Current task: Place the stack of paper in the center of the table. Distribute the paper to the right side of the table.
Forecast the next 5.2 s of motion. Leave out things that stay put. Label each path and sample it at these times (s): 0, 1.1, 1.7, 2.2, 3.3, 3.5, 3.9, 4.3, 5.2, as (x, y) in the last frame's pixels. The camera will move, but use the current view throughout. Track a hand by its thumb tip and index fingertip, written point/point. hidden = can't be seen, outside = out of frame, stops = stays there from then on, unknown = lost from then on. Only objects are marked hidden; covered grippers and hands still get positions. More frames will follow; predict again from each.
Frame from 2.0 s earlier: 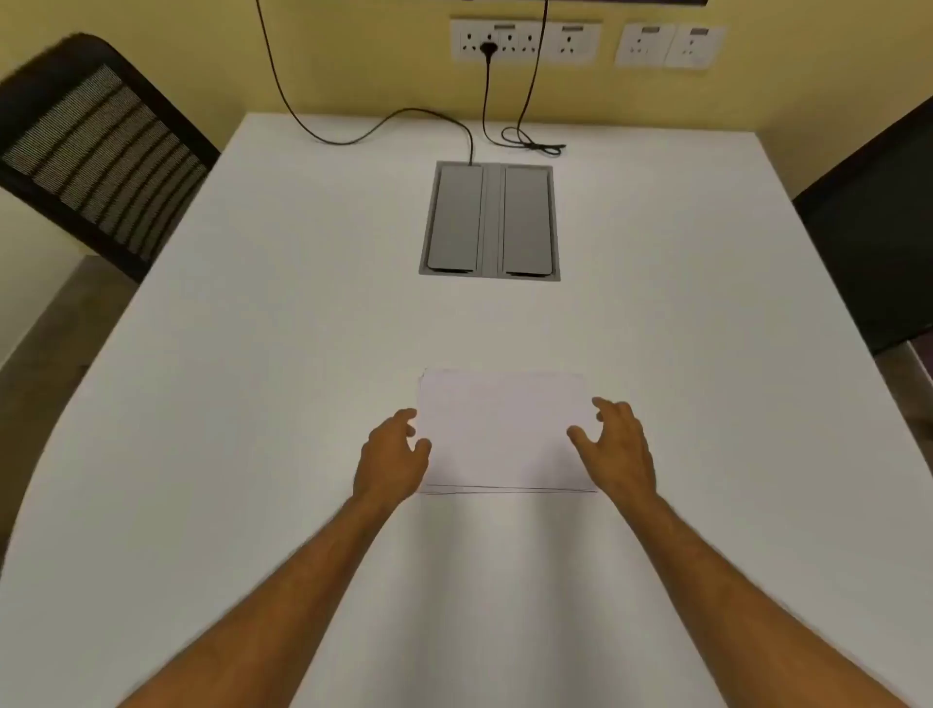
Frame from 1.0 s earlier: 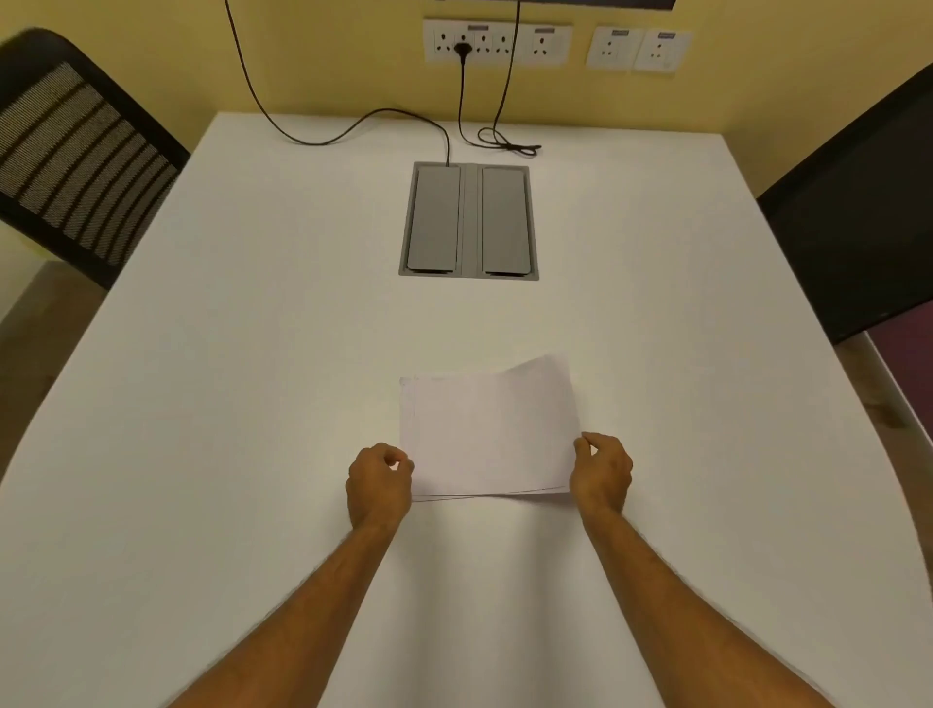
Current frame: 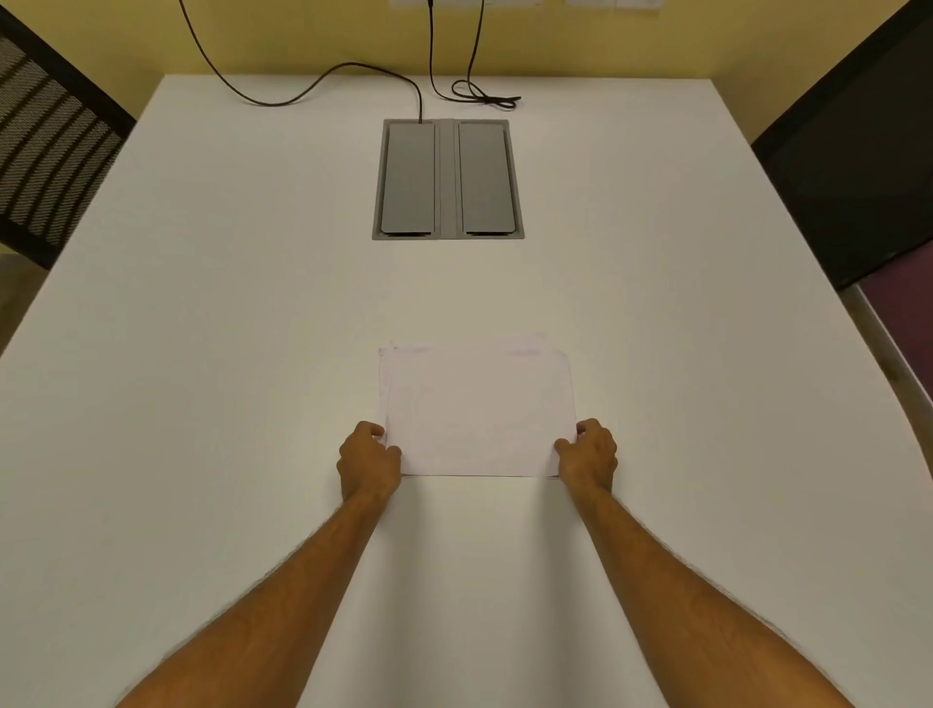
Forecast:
white paper sheet: (478, 412) (808, 486) outside outside outside (905, 98) (727, 135) (676, 183) (677, 196)
left hand: (393, 449)/(378, 435) (565, 564)/(567, 540) outside outside outside (836, 158)/(822, 137) (675, 168)/(668, 160) (626, 211)/(621, 205) (896, 112)/(856, 111)
right hand: (564, 442)/(576, 435) outside outside outside outside outside (808, 172)/(808, 161) (744, 207)/(749, 199) outside/(908, 48)

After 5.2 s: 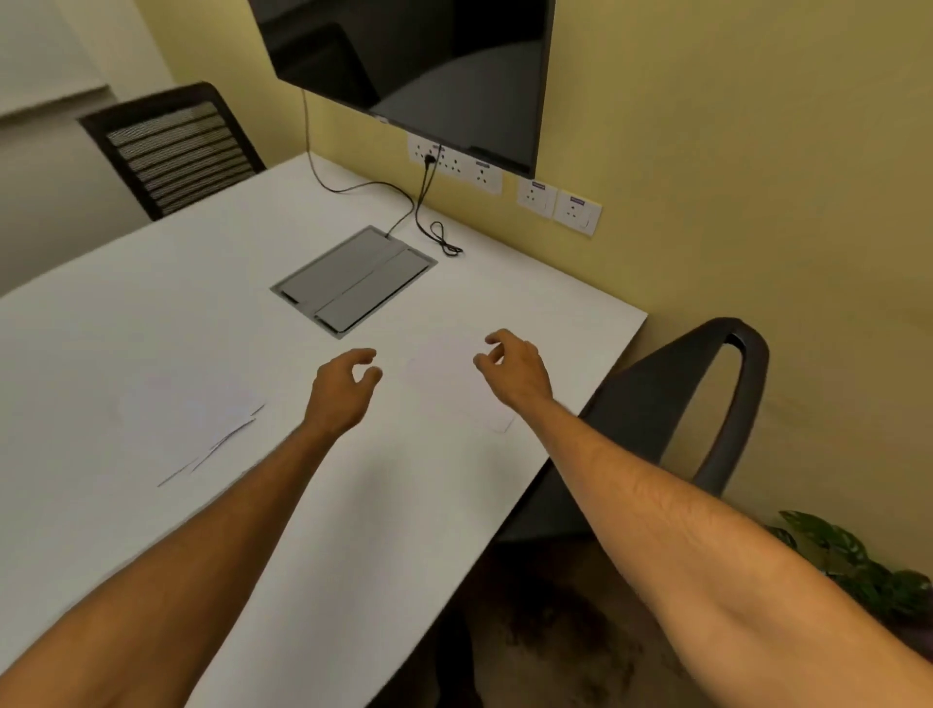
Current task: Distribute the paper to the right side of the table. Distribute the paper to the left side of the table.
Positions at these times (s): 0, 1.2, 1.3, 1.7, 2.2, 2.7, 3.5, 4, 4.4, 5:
white paper sheet: (189, 420) (189, 420) (189, 420) (189, 420) (189, 420) (189, 420) (193, 412) (164, 407) (160, 444) (157, 608)
left hand: (376, 371)/(373, 357) outside outside outside outside (56, 391)/(75, 380) (129, 394)/(129, 384) (91, 372)/(101, 372) (68, 405)/(81, 402) (93, 527)/(104, 529)
right hand: (479, 356)/(485, 343) outside outside outside outside (107, 475)/(131, 476) (178, 459)/(200, 461) (162, 464)/(191, 475) (136, 518)/(143, 514) outside

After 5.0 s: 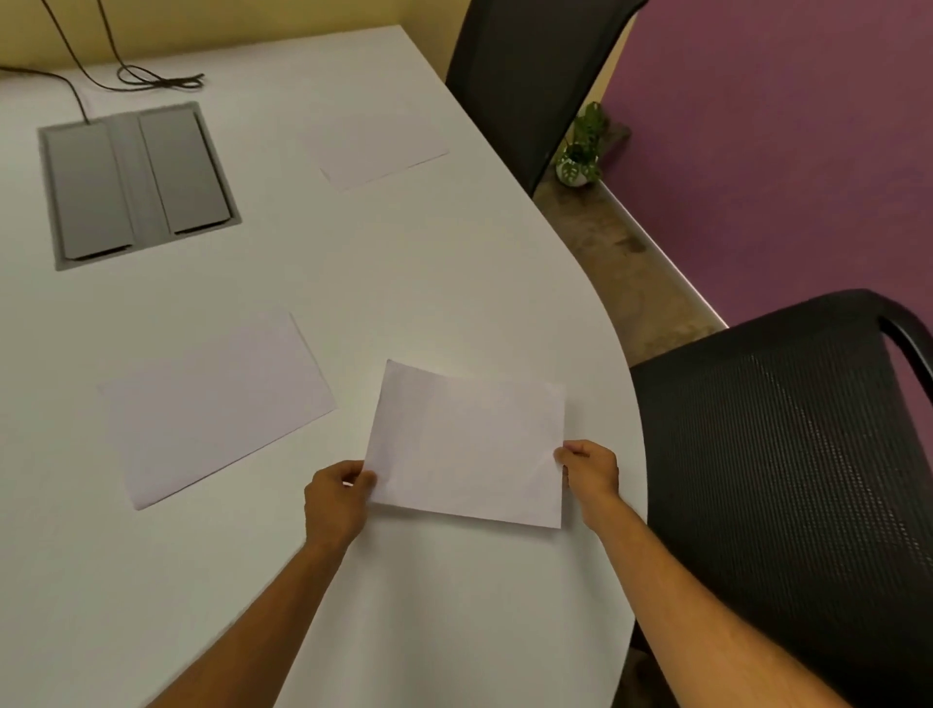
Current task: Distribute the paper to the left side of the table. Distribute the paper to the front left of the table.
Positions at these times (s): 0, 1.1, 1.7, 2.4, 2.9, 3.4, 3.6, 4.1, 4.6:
white paper sheet: (468, 445) (486, 438) stops
white paper sheet: (219, 407) (219, 407) (216, 405) (179, 421) (21, 575) outside outside outside outside
left hand: (368, 474)/(372, 469) (143, 477)/(119, 476) (130, 485)/(115, 481) (59, 525)/(57, 520) outside outside outside outside outside
right hand: (560, 454)/(559, 447) (344, 383)/(356, 373) (323, 395)/(326, 376) (328, 406)/(329, 393) (179, 492)/(177, 474) (32, 602)/(51, 566) (2, 623)/(8, 597) outside/(7, 616) (158, 477)/(175, 458)

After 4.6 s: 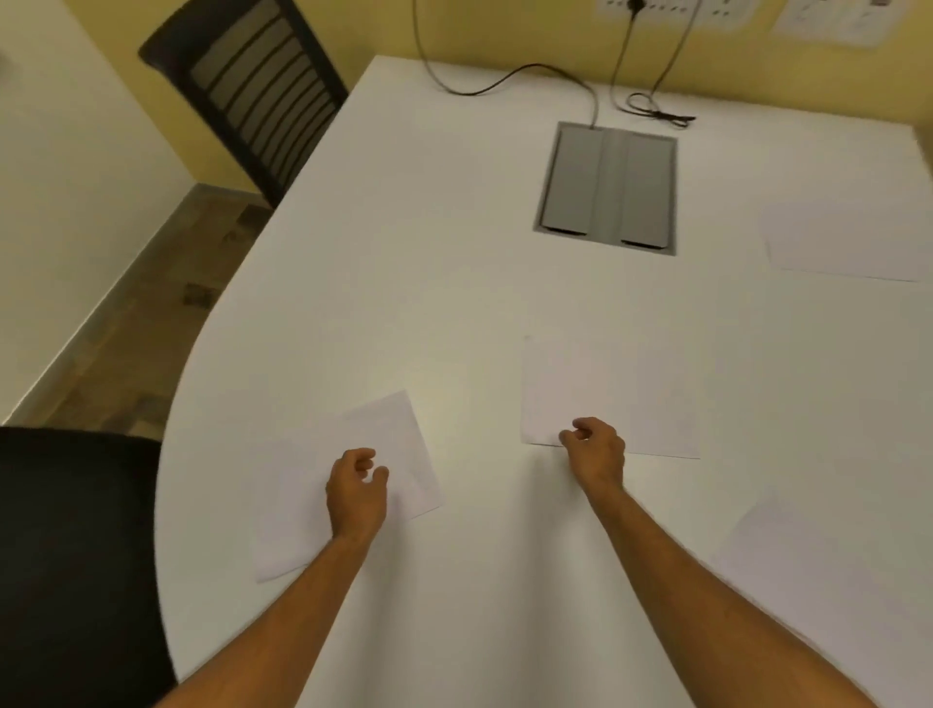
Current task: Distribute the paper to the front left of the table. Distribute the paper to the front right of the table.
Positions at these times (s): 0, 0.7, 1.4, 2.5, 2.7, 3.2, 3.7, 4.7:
white paper sheet: (609, 397) (599, 396) (572, 412) (247, 479) (111, 451) (10, 277) (136, 126) (387, 115)
left hand: (383, 472)/(375, 457) (543, 419)/(515, 404) (496, 444)/(497, 434) outside outside outside outside (285, 109)/(285, 98)
right hand: (566, 434)/(574, 424) (673, 447)/(700, 432) (665, 459)/(684, 454) (338, 706)/(377, 655) (109, 693)/(174, 642) outside (70, 164)/(132, 168) (410, 136)/(426, 120)

